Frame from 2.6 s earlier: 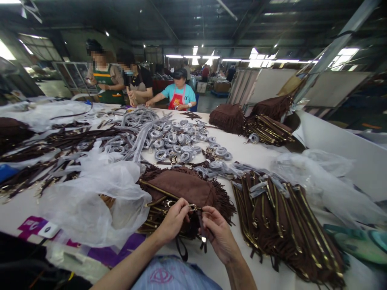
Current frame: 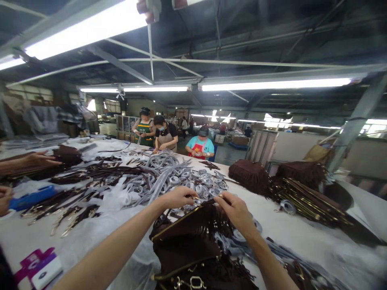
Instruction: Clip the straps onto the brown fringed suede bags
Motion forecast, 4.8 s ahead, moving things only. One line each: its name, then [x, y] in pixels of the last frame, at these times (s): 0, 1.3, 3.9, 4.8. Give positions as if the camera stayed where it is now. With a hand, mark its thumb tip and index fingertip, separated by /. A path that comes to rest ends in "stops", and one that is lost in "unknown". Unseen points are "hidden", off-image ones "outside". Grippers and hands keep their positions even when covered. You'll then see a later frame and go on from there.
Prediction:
brown fringed suede bag: [190, 234] [185, 228] [199, 262] [195, 252]
brown strap with gold clasp: [207, 201] [195, 191] outside outside
left hand: [192, 204]/[200, 204] [169, 193]/[171, 195] outside [210, 280]/[222, 270]
right hand: [216, 197]/[221, 207] [204, 183]/[210, 193] outside/[208, 276] outside

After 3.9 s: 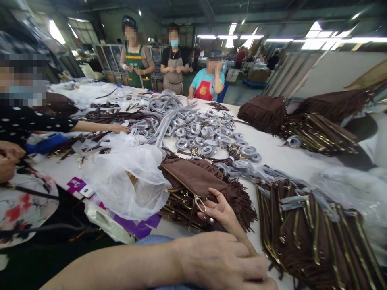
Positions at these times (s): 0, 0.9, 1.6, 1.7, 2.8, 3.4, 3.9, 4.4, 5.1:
brown fringed suede bag: [203, 183] [199, 176] [197, 175] [197, 174] [188, 168] [196, 174] [197, 177] [200, 178] [201, 179]
brown strap with gold clasp: [201, 206] [221, 204] [223, 197] [223, 197] hidden [219, 194] [216, 194] [217, 201] [215, 196]
left hand: [257, 281]/[258, 280] [212, 193]/[222, 186] [215, 190]/[226, 185] [215, 191]/[226, 186] [204, 169]/[210, 170] [216, 193]/[214, 197] [217, 198]/[215, 197] [210, 204]/[216, 204] [205, 200]/[210, 199]
right hand: [206, 208]/[210, 191] [216, 210]/[217, 207] [225, 200]/[225, 202] [224, 201]/[225, 203] unknown

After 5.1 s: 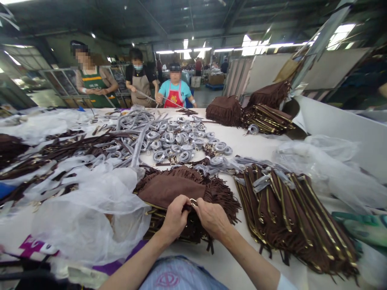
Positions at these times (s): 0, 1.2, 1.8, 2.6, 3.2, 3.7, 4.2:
brown strap with gold clasp: [194, 203] [196, 192] [200, 203] [200, 209] [204, 211] [202, 205] [196, 200]
left hand: [185, 210]/[189, 208] [175, 219]/[181, 216] [192, 208]/[195, 206] [201, 204]/[196, 213] [194, 217]/[200, 209] [192, 202]/[196, 205] [192, 202]/[193, 205]
right hand: [195, 205]/[199, 209] [198, 194]/[197, 199] [200, 201]/[200, 212] [202, 212]/[200, 216] [207, 214]/[206, 218] [205, 208]/[204, 211] [198, 202]/[199, 205]

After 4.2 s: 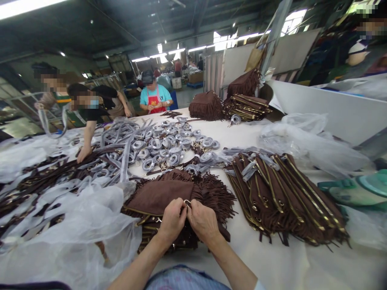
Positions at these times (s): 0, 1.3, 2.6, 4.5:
brown fringed suede bag: [168, 197] [168, 200] [181, 195] [175, 201]
brown strap with gold clasp: [188, 205] [197, 215] hidden hidden
translucent white plastic bag: [79, 238] [79, 238] [79, 238] [100, 254]
left hand: [183, 208]/[185, 212] [166, 215]/[172, 209] [149, 227]/[149, 216] [90, 248]/[100, 237]
right hand: [191, 206]/[191, 210] [224, 215]/[219, 207] [197, 212]/[197, 209] [124, 271]/[124, 275]

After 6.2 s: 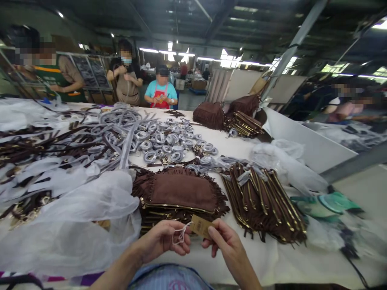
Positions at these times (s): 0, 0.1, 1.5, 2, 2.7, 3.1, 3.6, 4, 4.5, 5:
brown paper hang tag with white string: [201, 227] [207, 227] hidden [231, 211] hidden hidden hidden hidden [230, 215] [228, 205]
left hand: [176, 236]/[190, 236] [183, 231]/[196, 233] [223, 227]/[226, 233] [212, 207]/[212, 206] [212, 200]/[213, 201] [212, 201]/[213, 200] [214, 199]/[214, 202] [217, 190]/[216, 197] [223, 193]/[221, 195] [219, 198]/[219, 201]
right hand: [209, 227]/[208, 235] [215, 226]/[213, 234] [232, 230]/[221, 228] [231, 202]/[226, 207] [226, 205]/[222, 210] [220, 203]/[216, 209] [217, 201]/[213, 208] [223, 199]/[219, 203] [224, 193]/[221, 200] [224, 195]/[222, 202]

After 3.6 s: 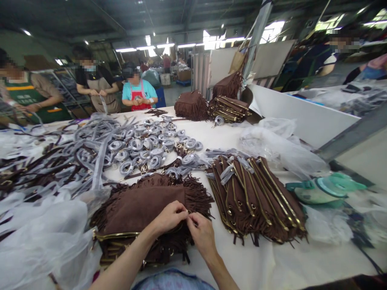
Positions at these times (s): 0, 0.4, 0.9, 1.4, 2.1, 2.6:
brown paper hang tag with white string: hidden hidden [201, 234] [199, 221] [198, 205] [188, 210]
left hand: [185, 214]/[186, 217] [186, 203]/[185, 211] [192, 206]/[191, 208] [190, 211]/[190, 216] [184, 203]/[183, 204] [186, 205]/[192, 209]
right hand: [189, 216]/[185, 224] [194, 213]/[192, 217] [194, 206]/[192, 214] [195, 207]/[195, 216] [195, 209]/[196, 208] [192, 211]/[190, 210]

